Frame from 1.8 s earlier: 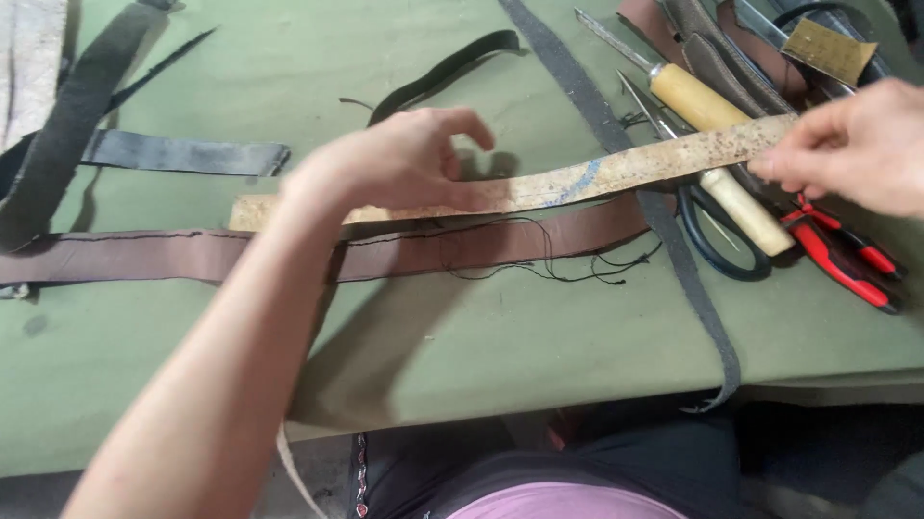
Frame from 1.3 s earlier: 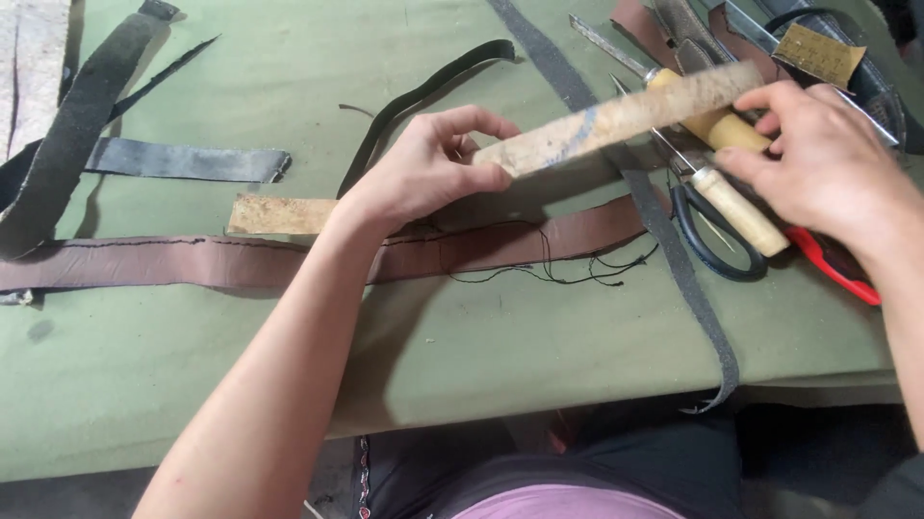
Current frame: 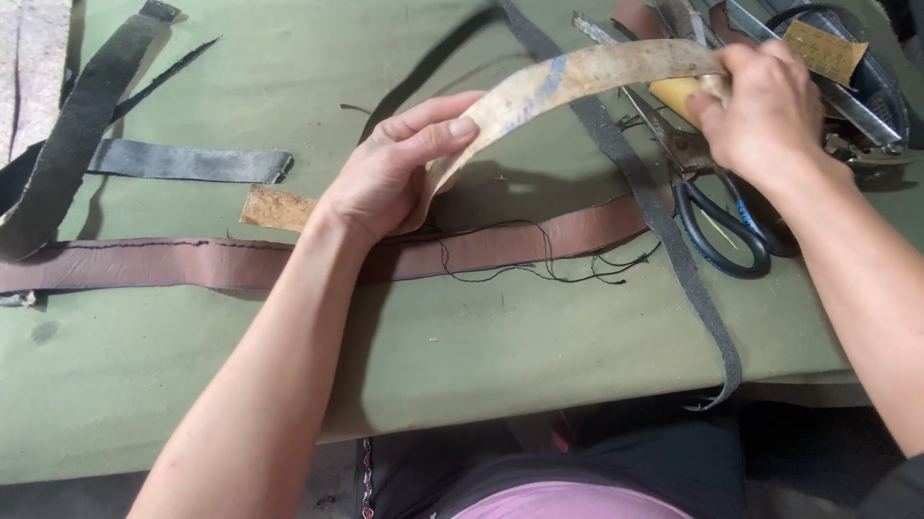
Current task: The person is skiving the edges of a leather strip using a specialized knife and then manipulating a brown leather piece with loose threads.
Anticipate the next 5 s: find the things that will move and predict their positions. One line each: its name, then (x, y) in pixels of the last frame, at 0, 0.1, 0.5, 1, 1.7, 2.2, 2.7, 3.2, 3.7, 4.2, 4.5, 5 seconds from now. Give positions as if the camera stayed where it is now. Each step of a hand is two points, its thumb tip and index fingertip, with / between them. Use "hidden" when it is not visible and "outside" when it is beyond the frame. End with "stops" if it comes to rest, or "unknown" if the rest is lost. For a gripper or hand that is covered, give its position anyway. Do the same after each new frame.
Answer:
beige speckled leather strip: (484, 121) (484, 136) (463, 135) (469, 179) (479, 172) (466, 174) (455, 74) (535, 110) (555, 131) (539, 135) (533, 152) (530, 165)
skiving knife with yellow wooden handle: (674, 91) (676, 91) (702, 78) (723, 41) (730, 112) (647, 157) (672, 119) (600, 138) (601, 104) (624, 119) (661, 156) (655, 264)
awl with pale wooden handle: (713, 89) (713, 81) (737, 36) (743, 102) (627, 64) stops
brown stitched leather strip with loose threads: (274, 267) (274, 267) (274, 267) (274, 267) (274, 267) (274, 267) (274, 267) (274, 267) (538, 309) (543, 316) (549, 333) (549, 331)
thin black leather strip: (368, 130) (363, 136) (344, 106) (315, 201) (315, 201) (315, 201) (372, 217) (409, 227) (448, 168) (415, 121) stops
left hand: (468, 129)/(490, 101) (477, 144)/(500, 116) (446, 130)/(436, 142) (496, 187)/(485, 174) (513, 188)/(511, 159) (475, 170)/(476, 167) (466, 79)/(437, 69) (532, 95)/(520, 92) (544, 152)/(546, 121) (528, 151)/(542, 159) (537, 194)/(527, 158) (548, 210)/(497, 95)
right hand: (693, 98)/(717, 72) (689, 86)/(707, 57) (680, 78)/(721, 7) (707, 66)/(703, 46) (681, 70)/(667, 62) (594, 162)/(606, 120) (609, 69)/(614, 43) (545, 87)/(559, 109) (553, 88)/(567, 72) (593, 118)/(594, 43) (632, 168)/(601, 102) (618, 248)/(597, 186)

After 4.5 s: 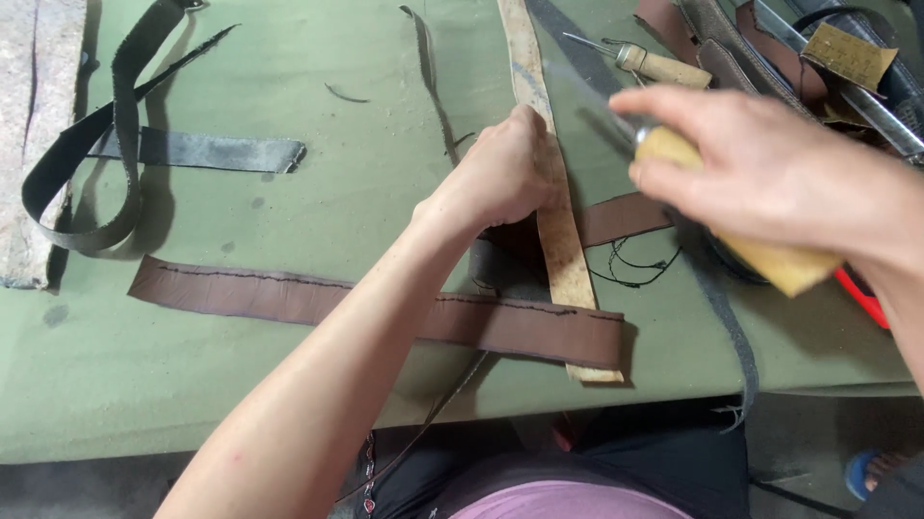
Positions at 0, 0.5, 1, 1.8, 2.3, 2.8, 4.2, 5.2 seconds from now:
skiving knife with yellow wooden handle: (679, 159) (668, 269) (647, 282) (605, 219) (615, 252) (609, 248) (610, 241) (604, 239)
left hand: (548, 193)/(539, 156) (559, 209)/(510, 90) (561, 210)/(519, 105) (557, 208)/(502, 99) (558, 209)/(503, 101) (560, 211)/(501, 101) (552, 211)/(504, 109) (560, 211)/(502, 101)
right hand: (648, 170)/(618, 101) (630, 251)/(610, 187) (624, 268)/(601, 202) (586, 209)/(575, 152) (584, 237)/(574, 181) (589, 232)/(571, 177) (586, 230)/(585, 190) (585, 227)/(570, 172)

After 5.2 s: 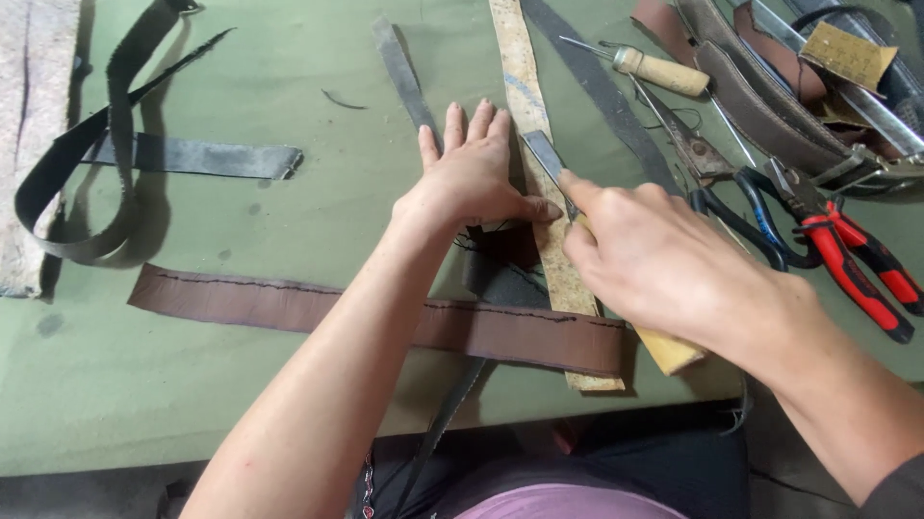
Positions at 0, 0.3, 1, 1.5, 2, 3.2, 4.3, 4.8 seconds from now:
skiving knife with yellow wooden handle: (601, 245) (572, 179) (591, 226) (577, 186) (566, 174) (571, 135) (557, 136) (591, 194)
left hand: (556, 215)/(498, 105) (542, 212)/(499, 103) (550, 211)/(500, 106) (547, 212)/(499, 103) (549, 216)/(500, 105) (553, 216)/(511, 106) (553, 216)/(516, 107) (531, 143)/(505, 147)
right hand: (582, 233)/(566, 176) (554, 178)/(553, 125) (577, 223)/(565, 162) (559, 181)/(555, 130) (557, 170)/(547, 119) (555, 134)/(548, 109) (548, 120)/(537, 83) (578, 173)/(562, 182)

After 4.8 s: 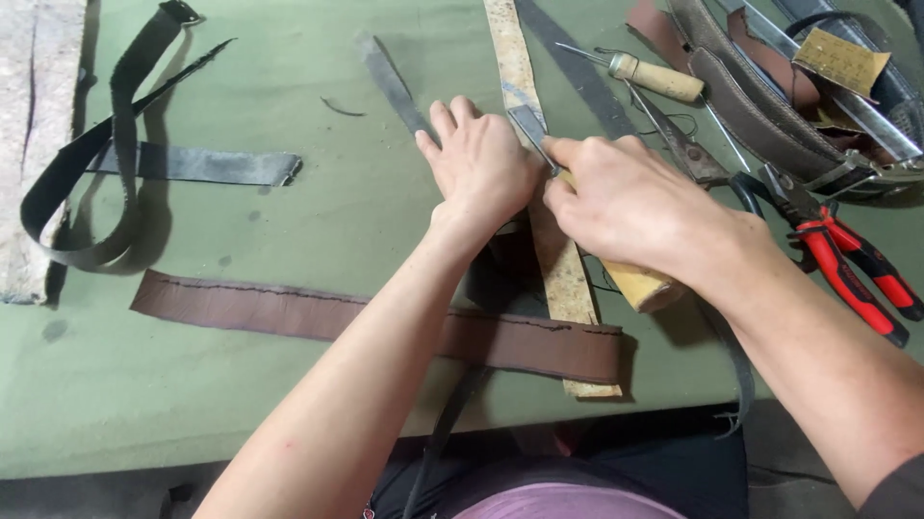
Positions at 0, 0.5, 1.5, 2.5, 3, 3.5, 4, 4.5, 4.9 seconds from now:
beige speckled leather strip: (540, 179) (551, 204) (549, 206) (549, 207) (549, 209) (550, 207) (549, 203) (547, 257) (547, 253)
skiving knife with yellow wooden handle: (583, 202) (601, 198) (592, 200) (585, 192) (586, 185) (583, 179) (606, 157) (607, 192) (580, 165)
left hand: (526, 151)/(500, 154) (568, 202)/(518, 210) (547, 197)/(528, 161) (545, 202)/(524, 163) (540, 205)/(521, 163) (551, 199)/(525, 159) (570, 128)/(511, 121) (548, 158)/(508, 163) (531, 151)/(518, 146)
right hand: (569, 181)/(555, 190) (583, 174)/(563, 138) (576, 177)/(565, 163) (568, 184)/(561, 159) (566, 174)/(565, 151) (560, 164)/(560, 165) (586, 132)/(580, 101) (576, 168)/(568, 126) (560, 150)/(555, 132)

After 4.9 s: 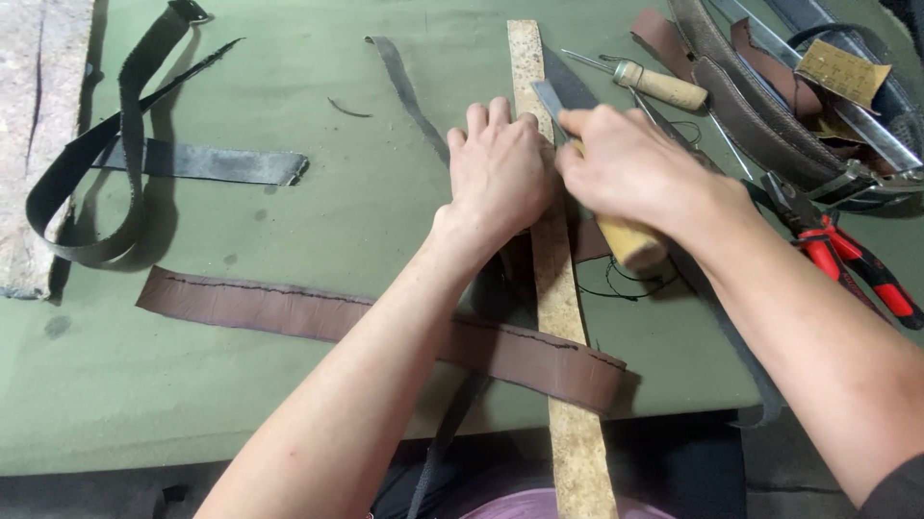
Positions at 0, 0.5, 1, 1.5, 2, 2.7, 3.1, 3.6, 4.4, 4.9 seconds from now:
beige speckled leather strip: (552, 257) (552, 258) (554, 258) (555, 257) (552, 259) (553, 257) (554, 255) (553, 259) (551, 259) (553, 306)
skiving knife with yellow wooden handle: (589, 170) (583, 172) (574, 168) (574, 166) (576, 171) (587, 214) (587, 223) (594, 224) (605, 215) (615, 203)
brown stitched leather strip with loose threads: (554, 366) (554, 366) (554, 366) (554, 366) (554, 366) (554, 366) (554, 366) (554, 366) (554, 366) (559, 429)
left hand: (538, 155)/(525, 150) (542, 159)/(524, 146) (547, 163)/(524, 152) (543, 172)/(526, 153) (541, 173)/(530, 159) (543, 187)/(517, 155) (530, 159)/(518, 143) (525, 146)/(515, 146) (548, 162)/(514, 128) (568, 172)/(521, 150)
right hand: (570, 154)/(564, 137) (570, 147)/(557, 139) (564, 145)/(548, 135) (565, 143)/(548, 127) (562, 148)/(550, 126) (577, 196)/(562, 174) (565, 204)/(561, 162) (579, 204)/(566, 162) (579, 185)/(563, 152) (588, 178)/(573, 140)

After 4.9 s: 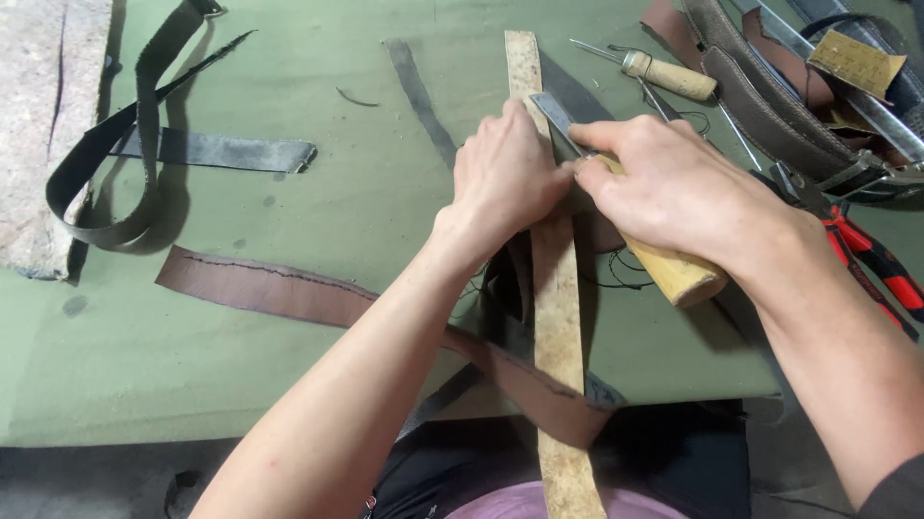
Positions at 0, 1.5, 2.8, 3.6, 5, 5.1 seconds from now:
beige speckled leather strip: (556, 296) (555, 318) (556, 318) (554, 315) (568, 320) (575, 319)
skiving knife with yellow wooden handle: (616, 190) (604, 194) (568, 152) (582, 171) (567, 131) (566, 132)
left hand: (572, 162)/(526, 140) (570, 182)/(527, 170) (565, 181)/(526, 177) (562, 180)/(526, 177) (550, 160)/(534, 129) (546, 135)/(522, 107)
right hand: (589, 164)/(576, 128) (576, 158)/(564, 132) (556, 132)/(542, 103) (563, 147)/(551, 116) (553, 112)/(537, 84) (552, 110)/(532, 82)

